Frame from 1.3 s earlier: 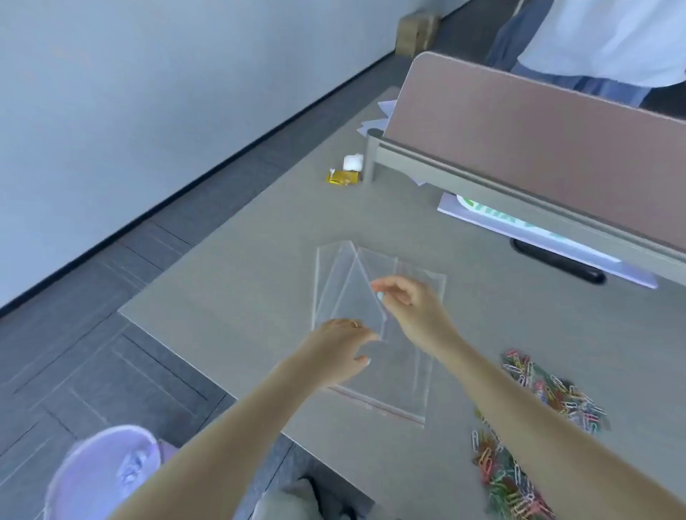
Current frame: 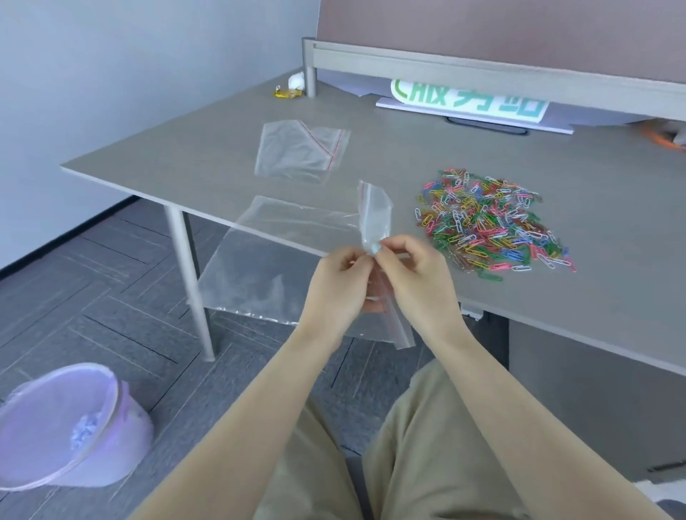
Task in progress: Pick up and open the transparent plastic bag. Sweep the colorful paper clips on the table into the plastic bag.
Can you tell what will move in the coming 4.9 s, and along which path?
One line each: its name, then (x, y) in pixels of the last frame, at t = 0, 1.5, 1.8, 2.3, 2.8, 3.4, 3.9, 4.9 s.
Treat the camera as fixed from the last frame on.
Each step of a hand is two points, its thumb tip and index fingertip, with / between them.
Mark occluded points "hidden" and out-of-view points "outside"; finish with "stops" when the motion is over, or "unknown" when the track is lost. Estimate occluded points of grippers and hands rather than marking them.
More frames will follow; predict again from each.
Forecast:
transparent zip plastic bag: (295, 268) (417, 381) (406, 381) (454, 369) (474, 370) (475, 366) (491, 363) (500, 360)
left hand: (370, 258)/(388, 266) (367, 331)/(361, 354) (390, 328)/(384, 350) (391, 334)/(416, 346) (455, 375)/(420, 361) (465, 367)/(464, 356) (474, 341)/(486, 347) (503, 344)/(521, 349)
right hand: (376, 247)/(371, 246) (490, 333)/(487, 337) (414, 392)/(413, 362) (526, 338)/(499, 341) (569, 367)/(555, 374) (540, 351)/(524, 356) (582, 329)/(549, 318) (550, 295)/(538, 263)

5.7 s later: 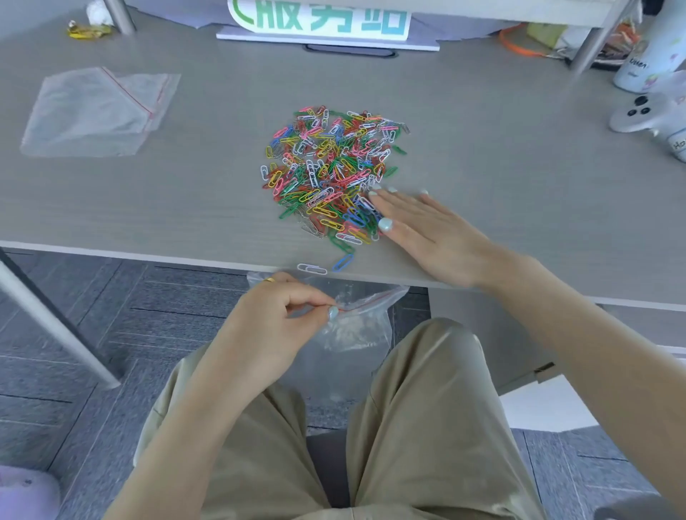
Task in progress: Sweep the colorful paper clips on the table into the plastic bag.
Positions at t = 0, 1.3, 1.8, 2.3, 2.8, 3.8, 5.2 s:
transparent zip plastic bag: (338, 338) (327, 339) (331, 340) (339, 339) (335, 338) (335, 342) (343, 324)
pile of colorful paper clips: (332, 174) (329, 164) stops
left hand: (337, 305)/(352, 308) (334, 305)/(347, 306) (345, 305)/(357, 308) (352, 307)/(364, 309) (350, 306)/(362, 309) (349, 306)/(363, 310) (349, 304)/(368, 308)
right hand: (385, 221)/(371, 190) (309, 240)/(284, 252) (370, 222)/(339, 209) (402, 246)/(380, 211) (371, 264)/(341, 228) (355, 271)/(328, 247) (369, 116)/(365, 120)

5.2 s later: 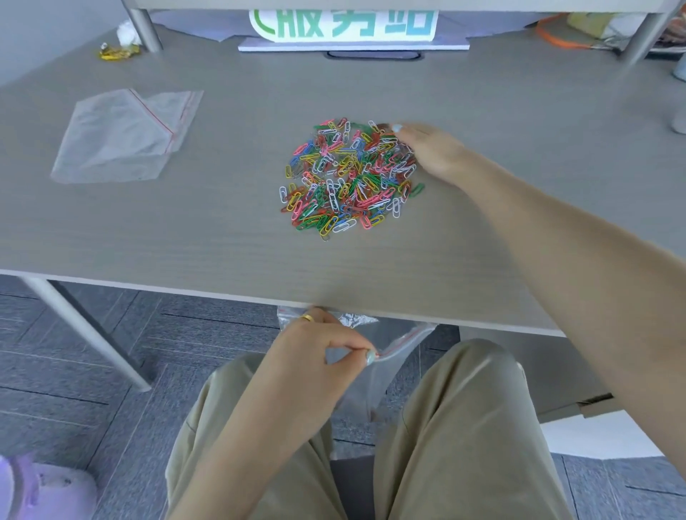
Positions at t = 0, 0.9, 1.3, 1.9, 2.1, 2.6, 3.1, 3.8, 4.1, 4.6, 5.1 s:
transparent zip plastic bag: (364, 367) (380, 386) (387, 384) (380, 390) (375, 393) (362, 388) (350, 393) (340, 392) (335, 394) (333, 386) (331, 393)
pile of colorful paper clips: (348, 177) (338, 215) (341, 214) (340, 227) (337, 228) (334, 219) (328, 226) (324, 226) (325, 226) (325, 215) (320, 221)
left hand: (371, 344)/(392, 350) (394, 350)/(413, 358) (402, 348)/(414, 350) (393, 354)/(406, 353) (390, 353)/(403, 355) (371, 348)/(387, 353) (364, 344)/(377, 349) (357, 344)/(372, 349) (355, 341)/(370, 346) (346, 340)/(358, 344) (348, 342)/(363, 345)
right hand: (393, 129)/(389, 132) (385, 235)/(356, 228) (447, 261)/(431, 226) (413, 338)/(392, 269) (404, 356)/(380, 282) (408, 271)/(389, 233) (399, 338)/(363, 288) (376, 342)/(360, 263) (361, 358)/(352, 287) (355, 287)/(350, 234) (353, 364)/(336, 277)

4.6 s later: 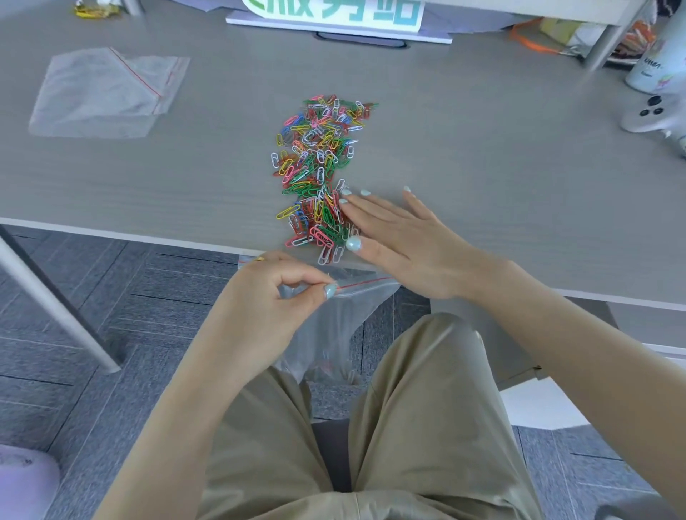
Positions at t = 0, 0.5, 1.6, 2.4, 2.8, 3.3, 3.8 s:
pile of colorful paper clips: (319, 174) (317, 173) (313, 155) (317, 158) (318, 156) (315, 148) (315, 148)
right hand: (346, 239)/(341, 197) (345, 300)/(328, 232) (319, 228)/(295, 236) (356, 224)/(323, 221) (366, 264)/(349, 214) (320, 222)/(296, 216) (348, 216)/(311, 259)

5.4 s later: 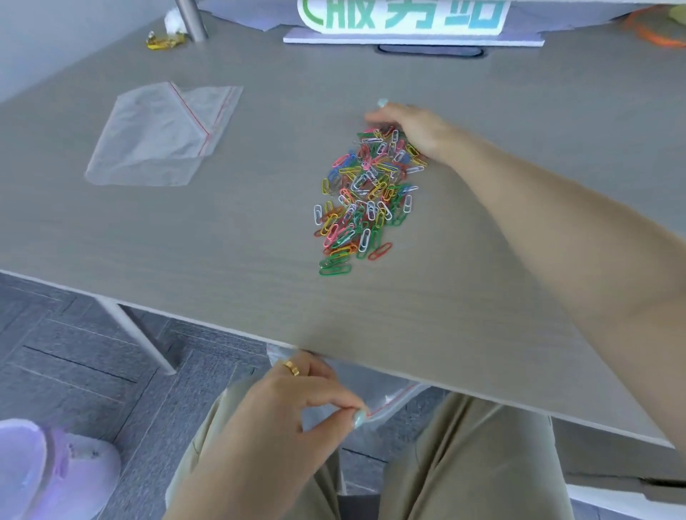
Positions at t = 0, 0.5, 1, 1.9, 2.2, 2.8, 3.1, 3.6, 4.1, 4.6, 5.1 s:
transparent zip plastic bag: (359, 407) (367, 405) (366, 445) (373, 474) (379, 479) (376, 481) (368, 477) (355, 471) (343, 471) (328, 471) (341, 472)
pile of colorful paper clips: (368, 195) (366, 221) (365, 257) (360, 267) (357, 270) (353, 291) (356, 265) (341, 282) (338, 285) (343, 262) (344, 265)
left hand: (372, 419)/(382, 418) (356, 427)/(374, 423) (381, 413)/(396, 437) (406, 427)/(422, 433) (410, 425)/(426, 431) (403, 423)/(419, 426) (395, 421)/(411, 427) (382, 413)/(399, 413) (366, 410)/(382, 416) (351, 417)/(365, 426) (365, 414)/(380, 423)

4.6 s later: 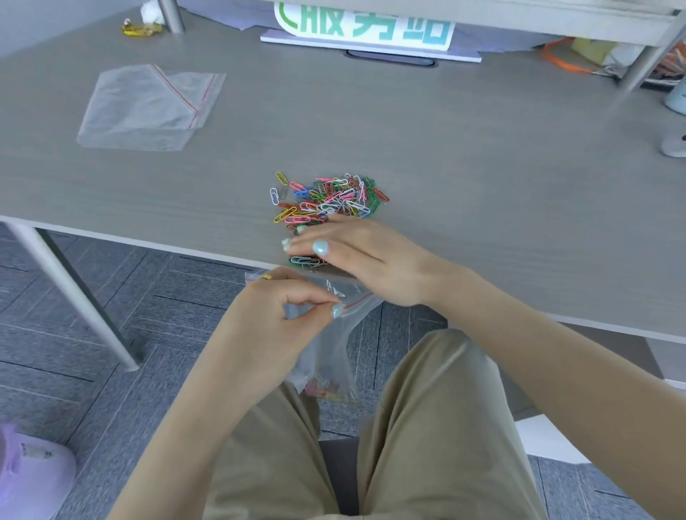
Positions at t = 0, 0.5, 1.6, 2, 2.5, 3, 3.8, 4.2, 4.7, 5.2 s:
transparent zip plastic bag: (328, 343) (337, 345) (342, 342) (342, 346) (341, 349) (332, 349) (321, 349) (316, 344) stops
pile of colorful paper clips: (329, 209) (329, 213) (328, 210) (324, 215) (318, 224) (317, 220) (310, 220) (314, 214) (306, 228) (299, 223)
left hand: (344, 305)/(356, 308) (354, 304)/(366, 307) (360, 302)/(370, 303) (360, 301)/(371, 306) (364, 303)/(374, 308) (355, 297)/(365, 304) (339, 299)/(351, 303) stops
right hand: (316, 241)/(288, 249) (385, 220)/(358, 218) (390, 179)/(379, 162) (381, 232)/(352, 216) (392, 266)/(358, 243) (391, 228)/(354, 219) (367, 299)/(326, 260) (359, 168)/(348, 166) (367, 235)/(335, 218) (356, 291)/(321, 265)

